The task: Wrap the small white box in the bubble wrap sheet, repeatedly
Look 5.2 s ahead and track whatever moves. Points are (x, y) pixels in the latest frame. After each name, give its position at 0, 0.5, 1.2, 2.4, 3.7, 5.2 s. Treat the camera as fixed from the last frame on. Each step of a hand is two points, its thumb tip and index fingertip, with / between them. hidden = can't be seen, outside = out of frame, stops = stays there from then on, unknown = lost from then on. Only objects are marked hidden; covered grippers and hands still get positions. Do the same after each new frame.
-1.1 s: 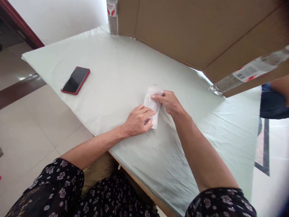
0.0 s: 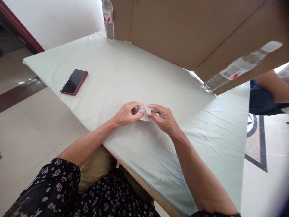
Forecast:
translucent bubble wrap sheet: (145, 113) (142, 110) (142, 111) (137, 112) (145, 107) (144, 107)
small white box with red logo: (145, 116) (141, 116) (140, 116) (137, 112) (145, 107) (144, 107)
left hand: (142, 114)/(144, 109) (142, 111)/(143, 109) (138, 112)/(140, 99) (138, 106)/(140, 108) (140, 112)/(141, 95) (142, 109)/(141, 103)
right hand: (148, 112)/(144, 108) (140, 115)/(144, 101) (146, 99)/(144, 99) (142, 117)/(137, 113) (144, 113)/(151, 98) (147, 101)/(145, 101)

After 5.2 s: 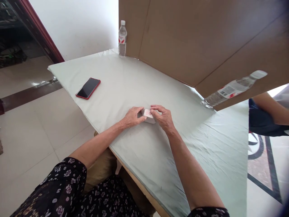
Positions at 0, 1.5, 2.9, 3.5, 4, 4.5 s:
small white box with red logo: (149, 116) (147, 123) (146, 121) stops
left hand: (146, 118)/(146, 112) (145, 112)/(148, 111) (140, 112)/(138, 114) (129, 106)/(131, 101) (137, 114)/(141, 103) (137, 119)/(142, 115)
right hand: (151, 110)/(150, 110) (184, 104)/(178, 104) (160, 109)/(158, 112) (168, 111)/(168, 110) (156, 117)/(155, 116) (155, 128)/(153, 129)

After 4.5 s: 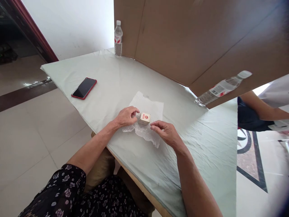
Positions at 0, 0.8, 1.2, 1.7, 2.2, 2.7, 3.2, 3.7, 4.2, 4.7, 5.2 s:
small white box with red logo: (144, 119) (185, 134) (185, 134) (185, 134) (185, 134) (185, 134) (185, 134) (185, 134) (185, 134) (184, 134) (152, 120)
left hand: (134, 118)/(139, 114) (138, 130)/(142, 111) (139, 129)/(143, 111) (138, 132)/(142, 114) (144, 123)/(148, 115) (138, 122)/(140, 113) (138, 127)/(139, 114) (138, 127)/(139, 114) (138, 128)/(139, 114) (134, 125)/(139, 113) (132, 124)/(140, 113)
right hand: (152, 126)/(150, 128) (182, 135)/(187, 128) (152, 125)/(153, 117) (146, 128)/(149, 118) (146, 127)/(150, 118) (146, 127)/(149, 119) (151, 125)/(151, 120) (146, 111)/(145, 106) (144, 134)/(146, 123) (180, 134)/(187, 126) (152, 122)/(151, 116)

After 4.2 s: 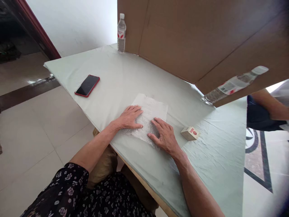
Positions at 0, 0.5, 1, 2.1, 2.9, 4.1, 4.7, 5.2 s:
translucent bubble wrap sheet: (147, 119) (146, 120) (147, 120) (148, 119) (149, 118) (148, 111) (149, 113) (148, 111)
small white box with red logo: (190, 133) (189, 132) (156, 119) (147, 120) (147, 120) stops
left hand: (141, 126)/(143, 113) (137, 124)/(142, 111) (135, 123)/(143, 111) (136, 123)/(143, 112) (137, 129)/(139, 130) (145, 119)/(143, 119) stops
right hand: (148, 132)/(150, 121) (184, 133)/(192, 125) (156, 121)/(155, 115) (148, 123)/(146, 116) (147, 124)/(146, 115) (154, 121)/(155, 123) (161, 118)/(161, 115) (149, 121)/(147, 119)

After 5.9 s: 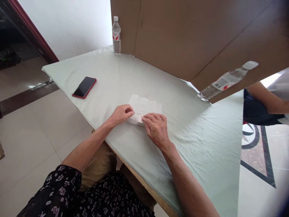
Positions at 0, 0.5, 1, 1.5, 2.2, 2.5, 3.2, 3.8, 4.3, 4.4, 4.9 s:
left hand: (134, 113)/(132, 114) (129, 116)/(129, 115) (127, 112)/(126, 115) (127, 116)/(125, 112) (124, 116)/(123, 118) (128, 115)/(127, 113) (131, 117)/(130, 101) (133, 115)/(130, 115) (131, 115)/(127, 102) (132, 115)/(128, 105) (140, 115)/(138, 115)

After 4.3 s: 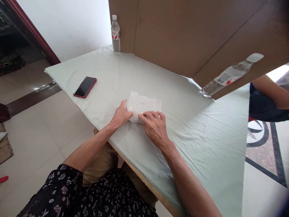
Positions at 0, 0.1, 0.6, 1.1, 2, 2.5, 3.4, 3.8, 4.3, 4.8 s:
translucent bubble wrap sheet: (143, 107) (143, 106) (148, 107) (148, 109) (151, 111) (151, 109) (147, 107) (148, 108) stops
left hand: (131, 113)/(127, 100) (132, 113)/(128, 103) (140, 113)/(138, 113) (141, 117)/(144, 117) (143, 117)/(146, 116) (144, 117)/(146, 118) (144, 117)/(147, 117) (147, 118)/(147, 110) (144, 119)/(150, 110) (145, 119)/(149, 117)
right hand: (147, 119)/(139, 116) (147, 119)/(139, 116) (148, 121)/(140, 118) (153, 119)/(147, 118) (151, 118)/(161, 109) (154, 115)/(162, 106) (148, 118)/(152, 107) (151, 122)/(148, 108) (151, 113)/(150, 104) (155, 109)/(157, 106)

